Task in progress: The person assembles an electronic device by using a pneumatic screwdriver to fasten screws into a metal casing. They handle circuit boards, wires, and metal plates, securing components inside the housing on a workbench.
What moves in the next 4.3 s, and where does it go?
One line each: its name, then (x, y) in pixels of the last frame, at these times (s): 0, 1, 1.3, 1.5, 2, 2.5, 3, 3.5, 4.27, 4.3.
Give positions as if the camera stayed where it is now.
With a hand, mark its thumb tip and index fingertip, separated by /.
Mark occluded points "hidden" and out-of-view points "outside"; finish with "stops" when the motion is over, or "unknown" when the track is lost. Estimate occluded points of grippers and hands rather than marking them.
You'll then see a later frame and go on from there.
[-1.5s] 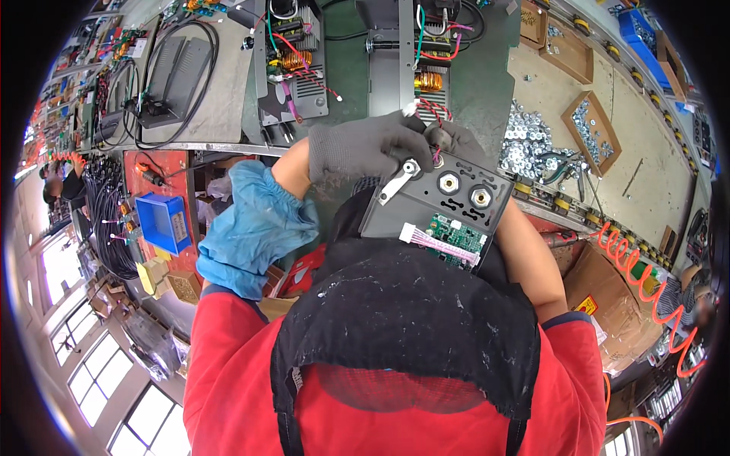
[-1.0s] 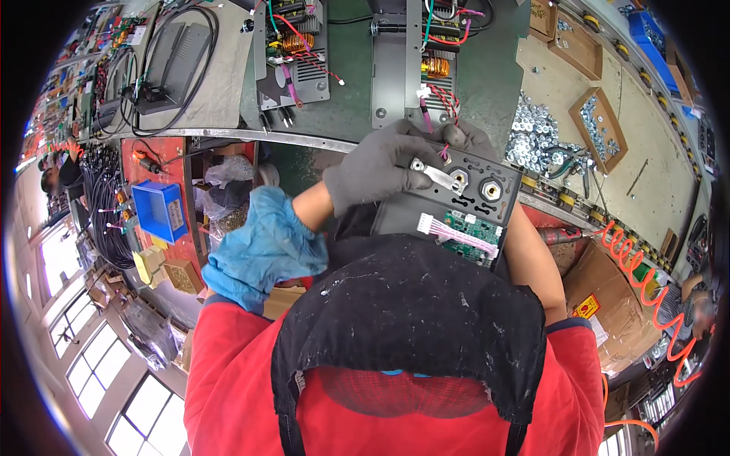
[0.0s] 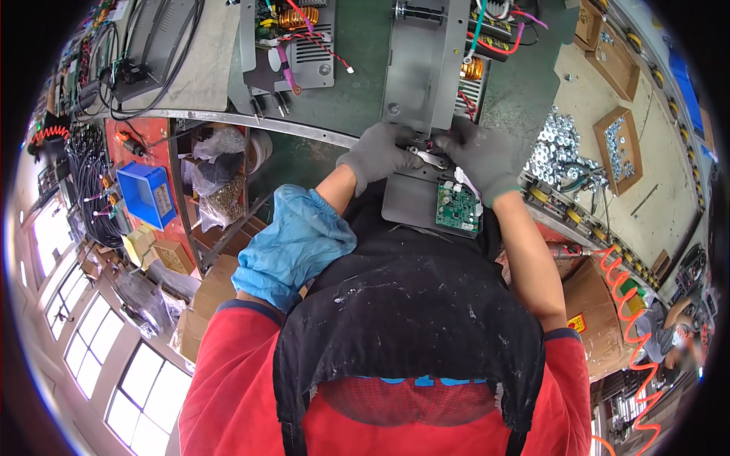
left hand: (415, 163)/(417, 144) (409, 151)/(409, 134) (406, 157)/(407, 139) (405, 158)/(406, 140) (410, 157)/(409, 139) (412, 152)/(408, 138) (413, 147)/(412, 132) stops
right hand: (449, 135)/(456, 125) (451, 158)/(453, 149) (450, 144)/(446, 133) (438, 143)/(434, 135) (473, 130)/(474, 119) (513, 112)/(516, 99) (537, 97)/(535, 82) (460, 149)/(458, 134) (451, 149)/(452, 141) (451, 148)/(453, 142)

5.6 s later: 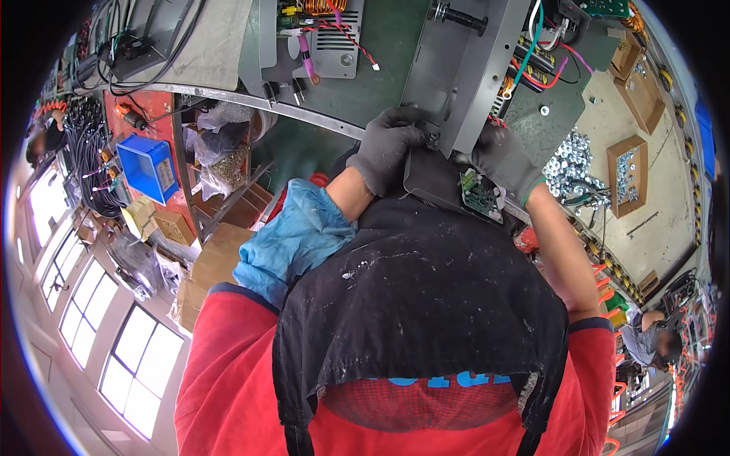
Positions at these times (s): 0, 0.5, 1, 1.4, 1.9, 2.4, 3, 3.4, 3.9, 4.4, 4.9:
dark front panel with small green circuit board: (451, 185) (448, 182) (449, 178) (450, 178) (451, 177) (439, 178) (444, 174) (442, 176) (440, 171) (444, 184) (445, 187)
right hand: (459, 156)/(459, 144) (457, 157)/(454, 144) (452, 155)/(457, 136) (453, 150)/(461, 138) (534, 158)/(534, 129) (484, 117)/(497, 96) (487, 111)/(496, 96) (546, 142)/(549, 122) (470, 193)/(471, 161) (472, 200)/(477, 167) (492, 171)/(487, 158)

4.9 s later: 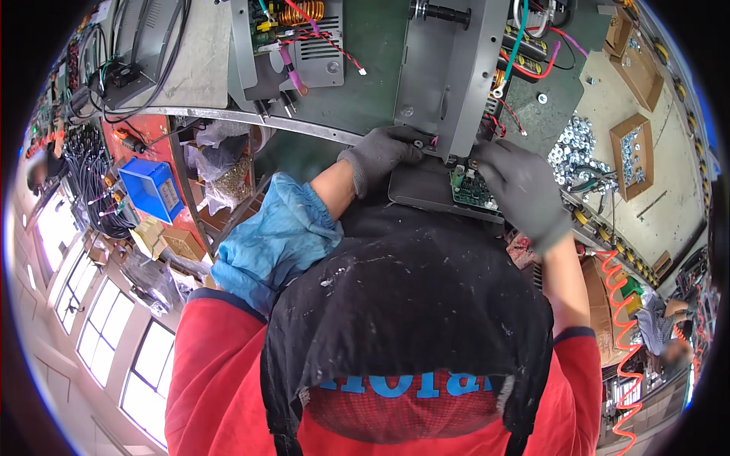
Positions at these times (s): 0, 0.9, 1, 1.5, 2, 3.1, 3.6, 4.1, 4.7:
left hand: (419, 158)/(429, 143) (432, 154)/(439, 142) (431, 151)/(438, 141) (425, 146)/(435, 129) stops
right hand: (492, 166)/(485, 154) (467, 156)/(465, 146) (467, 155)/(463, 146) (464, 154)/(459, 144) (464, 153)/(460, 146) (462, 152)/(460, 147) (464, 152)/(463, 145) (454, 150)/(461, 139) (456, 151)/(465, 139)

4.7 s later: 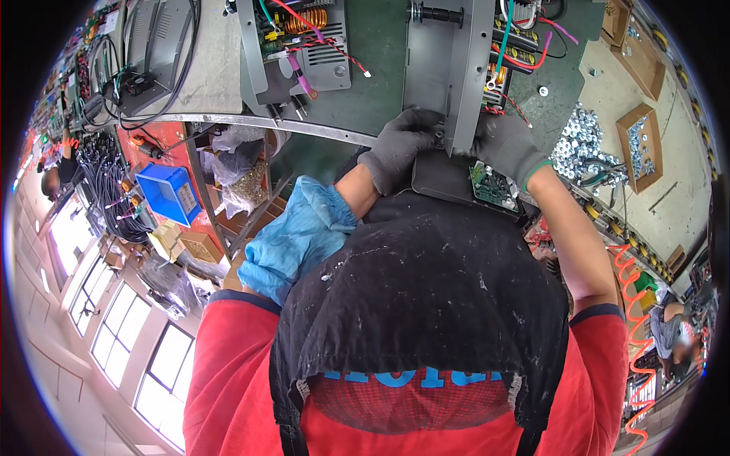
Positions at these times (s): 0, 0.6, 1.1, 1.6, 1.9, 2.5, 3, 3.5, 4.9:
dark front panel with small green circuit board: (464, 182) (456, 179) (443, 161) (430, 166) (428, 155) (392, 162) (377, 159) (417, 103) (427, 105)
grey metal chassis with coil and wiring: (469, 66) (469, 66) (469, 66) (444, 52) (448, 49) (451, 43) (438, 66) (488, 23) outside
grey metal chassis with coil and wiring: (293, 43) (293, 43) (293, 43) (293, 43) (293, 43) (293, 43) (293, 43) (293, 43) (287, 10)
left hand: (437, 142)/(443, 124) (416, 142)/(419, 125) (407, 139)/(403, 123) (388, 124)/(385, 109) (408, 164)/(421, 149) (409, 151)/(409, 130) (409, 146)/(424, 136) (446, 130)/(453, 114) (290, 35)/outside
right hand: (463, 149)/(472, 136) (506, 188)/(484, 152) (491, 175)/(482, 138) (482, 170)/(472, 142) (475, 168)/(472, 137) (520, 15)/outside outside (534, 91)/(536, 78) (327, 102)/(319, 89)

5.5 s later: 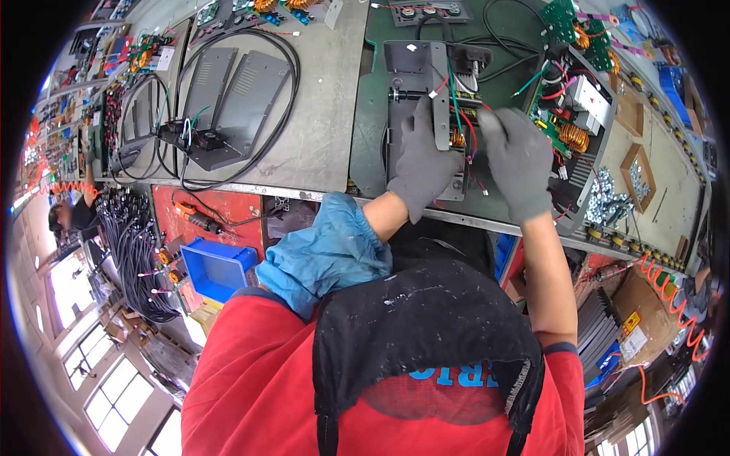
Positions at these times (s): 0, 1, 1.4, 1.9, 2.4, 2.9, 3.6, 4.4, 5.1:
grey metal chassis with coil and wiring: (433, 120) (449, 93) (421, 96) (424, 86) (431, 92) (430, 114) stops
dark front panel with small green circuit board: (429, 11) (429, 11) (429, 11) (429, 11) (436, 5) outside (391, 248) (412, 227) (426, 216)
black power cords with plugs: hidden (392, 54) (368, 53) (352, 78) stops
left hand: (456, 159)/(425, 100) (381, 79)/(378, 59) (370, 76)/(360, 54) (426, 130)/(386, 88) (455, 139)/(417, 89) (405, 91)/(390, 71) (375, 224)/(395, 202) (402, 204)/(404, 191) (414, 189)/(409, 176)
right hand: (481, 119)/(493, 128) (500, 108)/(513, 117) (445, 117)/(457, 118) (502, 39)/(502, 39) (473, 23)/(479, 33) (568, 36)/(556, 35) (439, 228)/(429, 209) (440, 188)/(444, 193) (461, 181)/(462, 165)

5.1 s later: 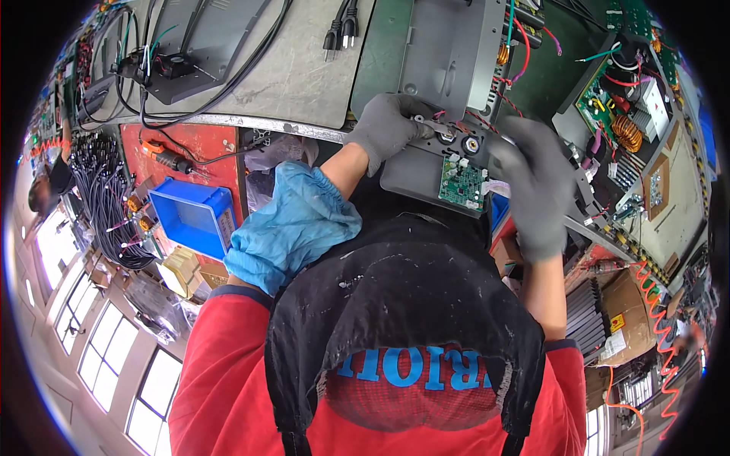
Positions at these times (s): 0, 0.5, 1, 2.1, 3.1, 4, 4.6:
dark front panel with small green circuit board: (439, 169) (438, 170) (439, 171) (443, 170) (454, 165) (448, 164) (455, 138)
left hand: (430, 134)/(424, 117) (431, 136)/(426, 118) (431, 137)/(426, 119) (431, 131)/(426, 115) (421, 116)/(424, 98) (413, 106)/(404, 92) (407, 122)/(411, 99)
right hand: (505, 146)/(510, 126) (480, 132)/(486, 119) (469, 135)/(472, 127) (456, 134)/(462, 124) (450, 131)/(459, 119) (508, 174)/(501, 144) (488, 165)/(496, 136)

